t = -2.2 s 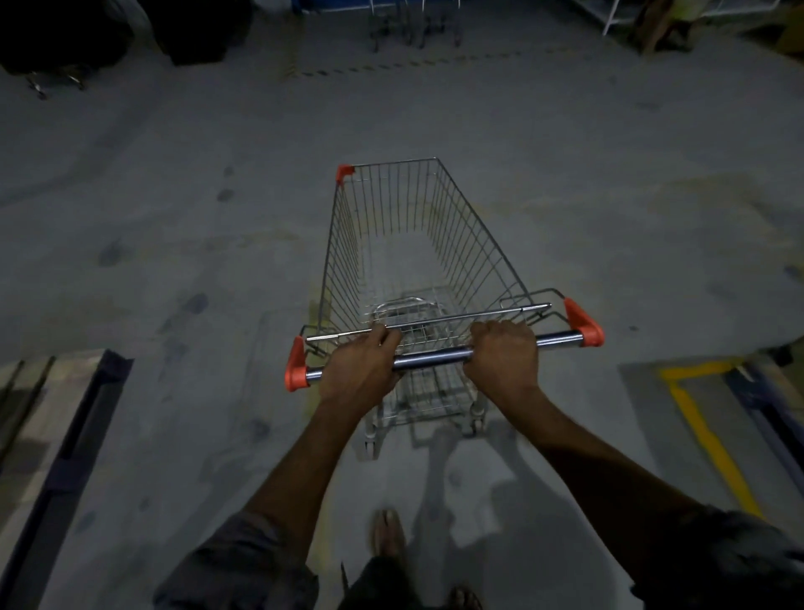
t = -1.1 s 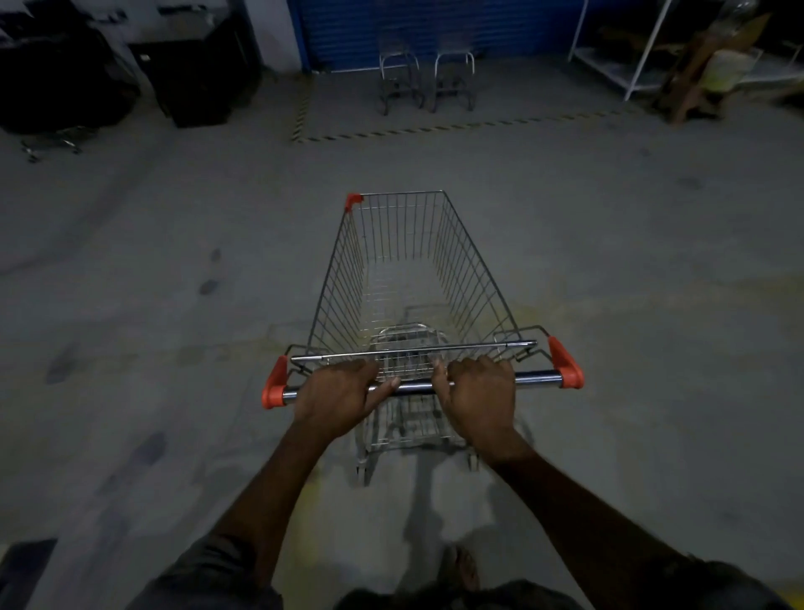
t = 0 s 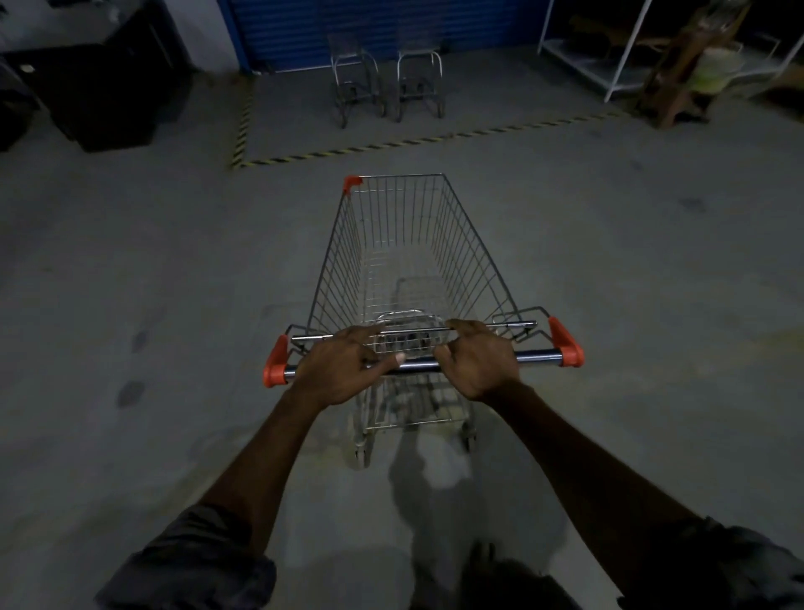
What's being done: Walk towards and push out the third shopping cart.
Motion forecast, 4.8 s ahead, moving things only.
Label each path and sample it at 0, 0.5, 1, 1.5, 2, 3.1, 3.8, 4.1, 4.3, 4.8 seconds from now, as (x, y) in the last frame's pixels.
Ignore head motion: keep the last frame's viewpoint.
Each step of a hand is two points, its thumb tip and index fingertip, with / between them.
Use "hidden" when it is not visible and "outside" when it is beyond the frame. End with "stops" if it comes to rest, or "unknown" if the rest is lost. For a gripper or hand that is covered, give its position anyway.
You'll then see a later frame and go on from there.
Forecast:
wire shopping cart with one red front corner: (404, 296) (397, 223) (374, 180) (342, 140) (321, 113) (280, 69) (269, 46) (268, 40) (267, 34) (271, 26)
left hand: (400, 358)/(373, 373) (413, 227)/(388, 256) (390, 164)/(380, 174) (335, 115)/(328, 125) (313, 85)/(306, 91) (264, 38)/(260, 42) (248, 21)/(239, 26) (248, 12)/(240, 22) (245, 5)/(237, 11) (247, 5)/(244, 8)
right hand: (437, 342)/(446, 355) (439, 226)/(450, 240) (412, 159)/(419, 176) (355, 111)/(363, 125) (334, 85)/(341, 97) (279, 39)/(284, 45) (262, 17)/(270, 29) (263, 12)/(269, 20) (259, 7)/(267, 16) (258, 3)/(263, 3)

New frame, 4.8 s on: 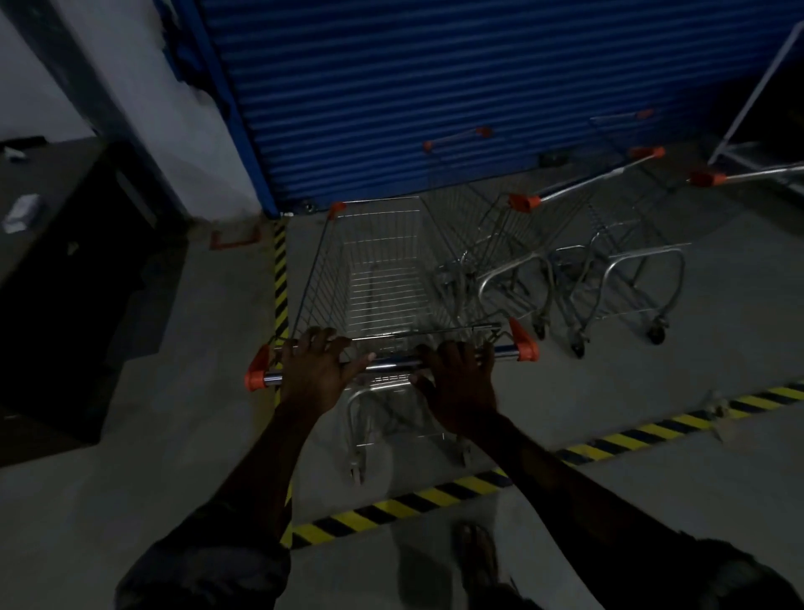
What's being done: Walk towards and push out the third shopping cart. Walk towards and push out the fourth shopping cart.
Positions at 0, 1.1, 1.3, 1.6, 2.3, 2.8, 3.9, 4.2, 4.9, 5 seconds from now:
wire shopping cart with one red front corner: (387, 302) (383, 226) (382, 217) (376, 219) (376, 219) (376, 219) hidden hidden hidden hidden
left hand: (366, 359)/(347, 346) (333, 220)/(320, 219) (335, 209)/(320, 200) (347, 212)/(345, 202) (406, 232)/(404, 221) (510, 263)/(500, 246) outside outside unknown
right hand: (417, 373)/(425, 350) (373, 257)/(375, 224) (382, 255)/(382, 214) (391, 257)/(394, 233) (435, 249)/(447, 241) (543, 285)/(553, 275) outside outside unknown

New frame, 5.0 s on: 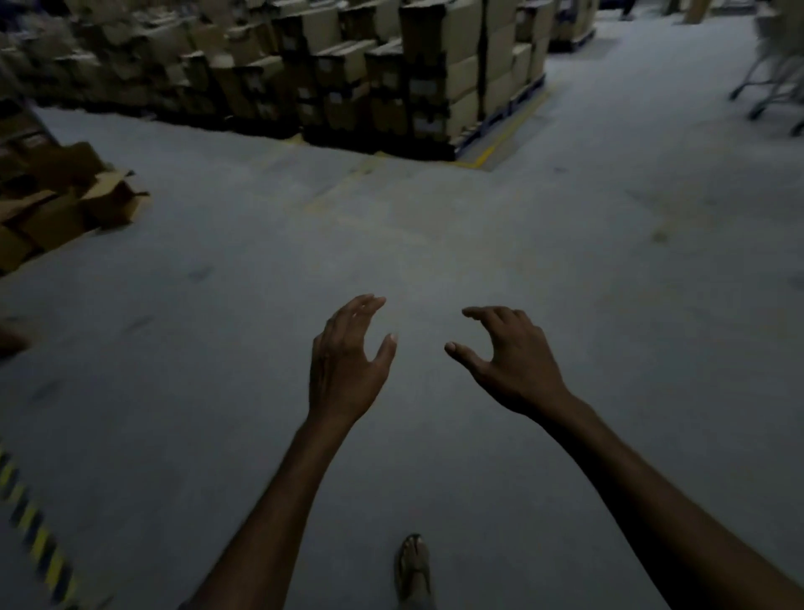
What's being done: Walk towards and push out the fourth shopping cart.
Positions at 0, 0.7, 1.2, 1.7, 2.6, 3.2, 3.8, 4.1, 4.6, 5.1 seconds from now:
left hand: (391, 337)/(380, 300) (452, 214)/(451, 187) (531, 152)/(532, 120) (562, 118)/(559, 103) (612, 68)/(611, 58) (670, 35)/(666, 30) (700, 16)/(696, 15) (705, 13)/(707, 8) outside outside/(716, 1)
right hand: (451, 342)/(467, 311) (494, 218)/(514, 209) (567, 152)/(584, 145) (591, 120)/(604, 116) (651, 65)/(656, 64) (692, 39)/(699, 38) (716, 18)/(723, 18) (732, 6)/(739, 3) (749, 2)/outside outside

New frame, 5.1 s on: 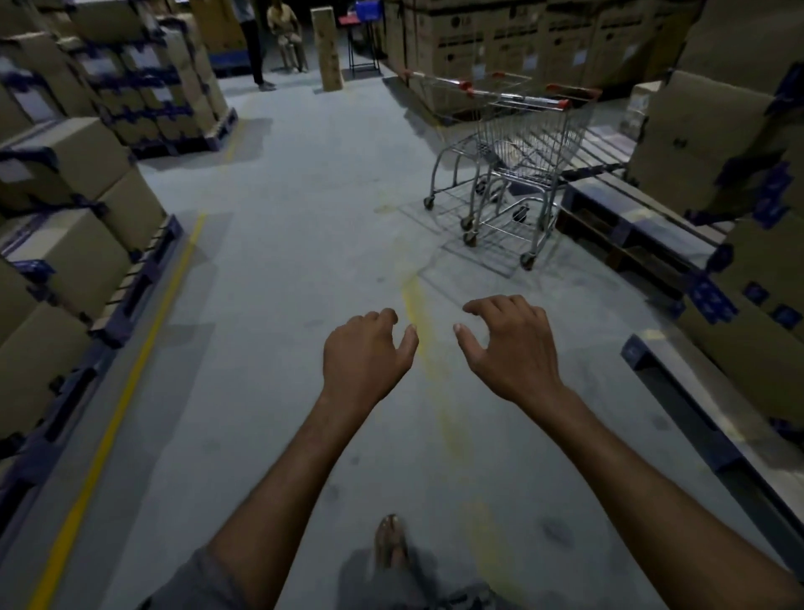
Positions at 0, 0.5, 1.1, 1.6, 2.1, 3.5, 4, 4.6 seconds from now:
wire shopping cart with two red front corners: (521, 161) (521, 161) (521, 161) (521, 161) (521, 161) (535, 141) (521, 158) (500, 172)
left hand: (405, 320)/(387, 321) (397, 186)/(392, 195) (428, 126)/(428, 110) (438, 105)/(439, 91) (455, 87)/(458, 73) (488, 106)/(499, 94) (469, 116)/(475, 113) (438, 131)/(436, 130)
right hand: (457, 320)/(464, 306) (421, 194)/(428, 190) (456, 129)/(460, 123) (457, 115)/(459, 106) (467, 97)/(473, 82) (503, 110)/(512, 97) (485, 120)/(492, 120) (455, 142)/(459, 137)

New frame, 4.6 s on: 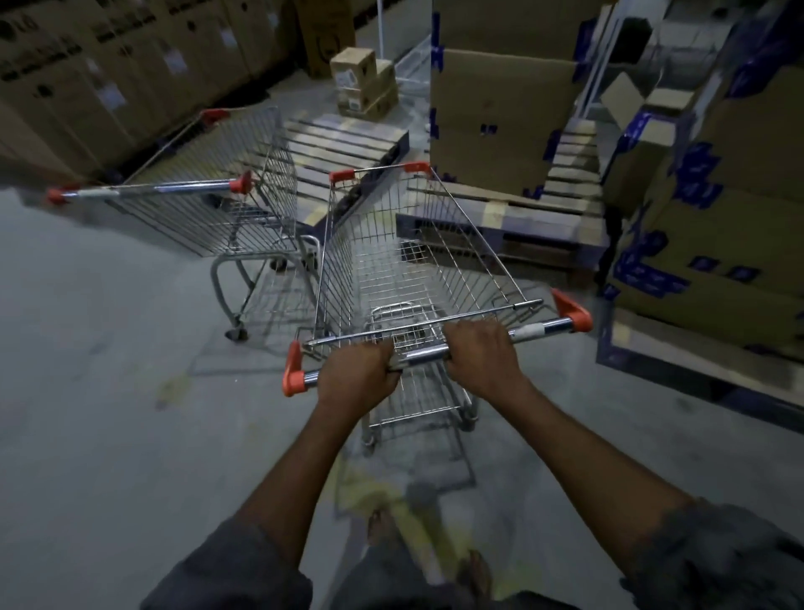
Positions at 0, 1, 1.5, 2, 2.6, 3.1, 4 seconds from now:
wire shopping cart with two red front corners: (397, 283) (462, 384) (557, 457) (692, 579) outside outside outside
left hand: (396, 368)/(381, 367) outside/(434, 605) outside outside outside outside unknown
right hand: (457, 371)/(457, 357) outside outside outside outside outside unknown

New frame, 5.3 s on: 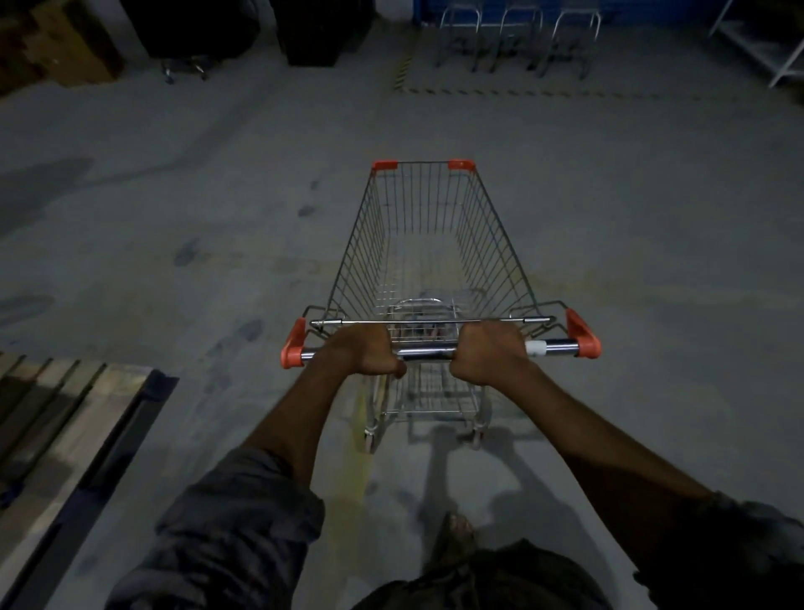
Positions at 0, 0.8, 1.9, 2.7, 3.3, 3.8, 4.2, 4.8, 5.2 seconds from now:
wire shopping cart with two red front corners: (423, 277) (464, 144) (513, 63) (549, 20) (586, 1) outside outside outside outside
left hand: (407, 374)/(392, 359) (435, 193)/(423, 192) (480, 102)/(481, 93) (528, 49)/(529, 42) (574, 11)/(569, 19) outside/(593, 6) outside outside outside
right hand: (458, 357)/(468, 351) (471, 198)/(480, 198) (523, 100)/(524, 94) (551, 47)/(557, 47) (579, 31)/(586, 25) (604, 16)/(611, 9) (615, 7)/outside outside outside

